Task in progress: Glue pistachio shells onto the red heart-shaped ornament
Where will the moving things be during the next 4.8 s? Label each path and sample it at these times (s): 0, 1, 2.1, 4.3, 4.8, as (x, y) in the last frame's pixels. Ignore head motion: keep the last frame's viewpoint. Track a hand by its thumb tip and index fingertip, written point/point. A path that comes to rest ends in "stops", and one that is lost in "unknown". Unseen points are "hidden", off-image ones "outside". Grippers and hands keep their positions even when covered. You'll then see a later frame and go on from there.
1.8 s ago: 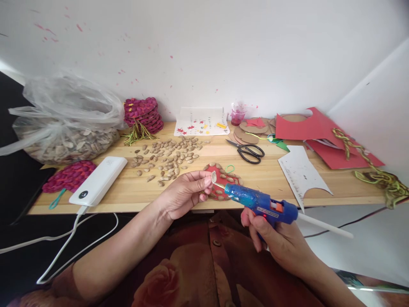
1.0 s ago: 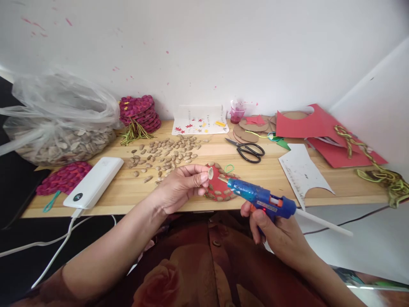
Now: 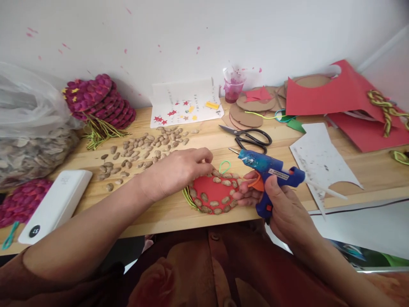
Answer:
blue hot glue gun: (270, 169) (268, 169) (269, 169) (261, 174) (264, 172)
left hand: (206, 172)/(214, 178) (207, 174)/(212, 179) (197, 184)/(213, 174) unknown
right hand: (266, 174)/(249, 180) (265, 173)/(249, 180) (264, 176)/(248, 179) (247, 178)/(248, 179) (258, 177)/(250, 181)

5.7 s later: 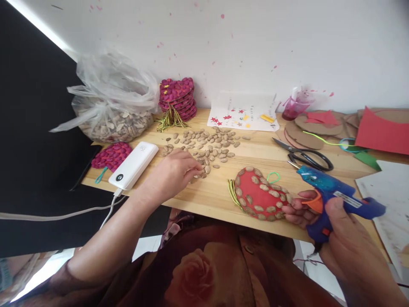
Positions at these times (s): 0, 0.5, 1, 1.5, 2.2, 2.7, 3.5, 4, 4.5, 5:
left hand: (198, 168)/(200, 172) (204, 163)/(208, 162) (217, 167)/(217, 172) (214, 165)/(214, 169) (245, 172)/(242, 176) (248, 172)/(243, 175) (247, 173)/(242, 176) (245, 169)/(243, 173) (247, 174)/(244, 177) (247, 173)/(244, 177)
right hand: (321, 193)/(308, 197) (322, 196)/(304, 195) (325, 196)/(304, 194) (326, 198)/(305, 195) (331, 197)/(306, 197) stops

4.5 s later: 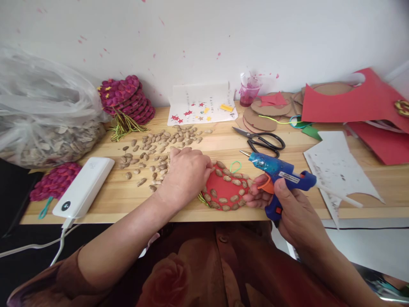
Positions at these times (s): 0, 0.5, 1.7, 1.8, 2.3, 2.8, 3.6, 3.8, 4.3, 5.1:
blue hot glue gun: (280, 171) (279, 171) (288, 225) (289, 227) (290, 229) (288, 228) (283, 234) (282, 233) (281, 228) (282, 174)
left hand: (209, 168)/(208, 172) (209, 168)/(208, 172) (215, 207)/(212, 200) (215, 208)/(212, 201) (216, 211)/(213, 204) (215, 210)/(213, 202) (215, 214)/(211, 201) (215, 212)/(212, 200) (213, 210)/(210, 197) (205, 172)/(207, 175)
right hand: (273, 177)/(260, 182) (274, 177)/(261, 183) (278, 241)/(258, 243) (278, 242)/(259, 245) (279, 247)/(262, 252) (278, 246)/(261, 253) (271, 252)/(258, 260) (270, 252)/(257, 263) (270, 249)/(255, 255) (278, 177)/(262, 185)

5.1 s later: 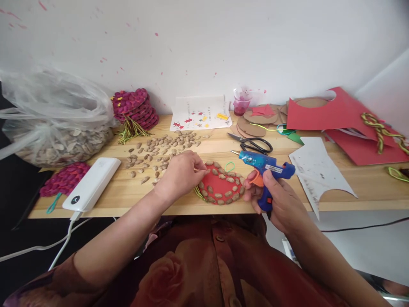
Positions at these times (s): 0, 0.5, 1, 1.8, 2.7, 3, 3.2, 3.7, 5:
blue hot glue gun: (266, 168) (260, 163) (259, 164) stops
left hand: (203, 171)/(204, 173) (206, 166)/(206, 172) (207, 165)/(205, 171) (206, 166)/(206, 171) (194, 176)/(212, 168) (198, 176)/(213, 169) (197, 177)/(212, 170) (200, 177)/(211, 171) (203, 178)/(212, 170)
right hand: (262, 170)/(251, 179) (255, 166)/(247, 177) (256, 168)/(247, 178) (255, 169)/(245, 178) stops

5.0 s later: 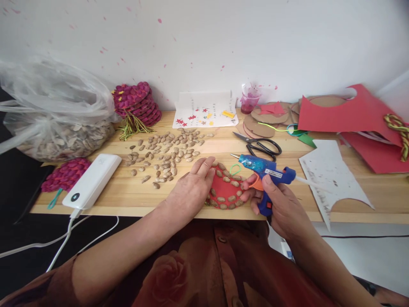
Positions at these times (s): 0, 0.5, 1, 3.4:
blue hot glue gun: (267, 171) (266, 171) (266, 171) (270, 180)
left hand: (205, 179)/(216, 171) (197, 180)/(214, 167) (209, 184)/(218, 174) unknown
right hand: (261, 175)/(252, 184) (261, 176)/(251, 183) (262, 175)/(251, 183) (267, 183)/(257, 188)

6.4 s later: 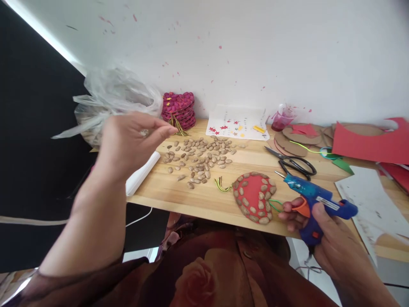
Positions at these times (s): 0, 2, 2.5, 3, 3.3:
blue hot glue gun: (318, 198) hidden (316, 189) (296, 185) (303, 189)
pistachio shell: hidden hidden (189, 152) (254, 187) (275, 202)
left hand: (168, 131)/(167, 135) (181, 154)/(185, 153) (188, 153)/(187, 152) (255, 187)/(251, 184) (278, 206)/(277, 203)

